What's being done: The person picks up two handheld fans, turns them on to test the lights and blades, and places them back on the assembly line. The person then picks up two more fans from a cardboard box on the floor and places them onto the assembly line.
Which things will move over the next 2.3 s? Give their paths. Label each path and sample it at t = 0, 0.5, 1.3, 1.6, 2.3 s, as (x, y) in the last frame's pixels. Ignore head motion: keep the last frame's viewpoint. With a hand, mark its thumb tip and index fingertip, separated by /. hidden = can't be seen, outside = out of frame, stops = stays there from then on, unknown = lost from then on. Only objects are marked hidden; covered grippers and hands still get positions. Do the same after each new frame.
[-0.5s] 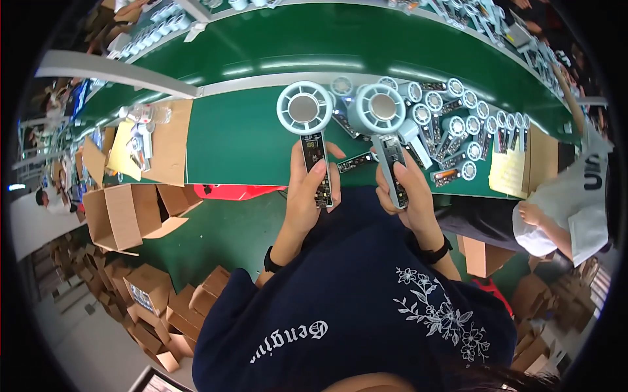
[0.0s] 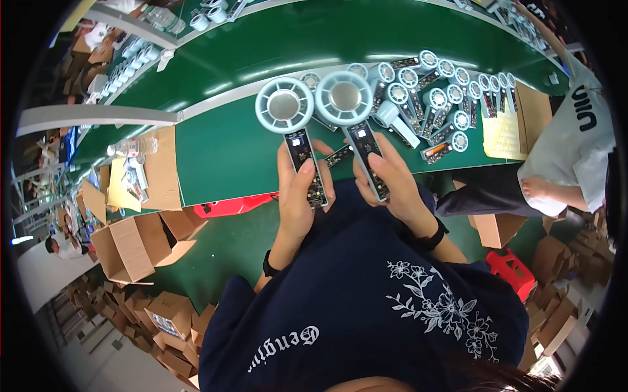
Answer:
light blue handheld fan: (293, 130) (313, 116) (365, 111) (386, 110) (413, 67)
light blue handheld fan: (354, 124) (365, 118) (409, 131) (423, 138) (443, 81)
left hand: (308, 159)/(306, 132) (327, 145)/(323, 115) (370, 139)/(369, 113) (390, 137)/(391, 114) (435, 87)/(418, 77)
right hand: (375, 152)/(351, 142) (377, 151)/(363, 135) (411, 162)/(399, 145) (421, 166)/(411, 146) (461, 100)/(439, 93)

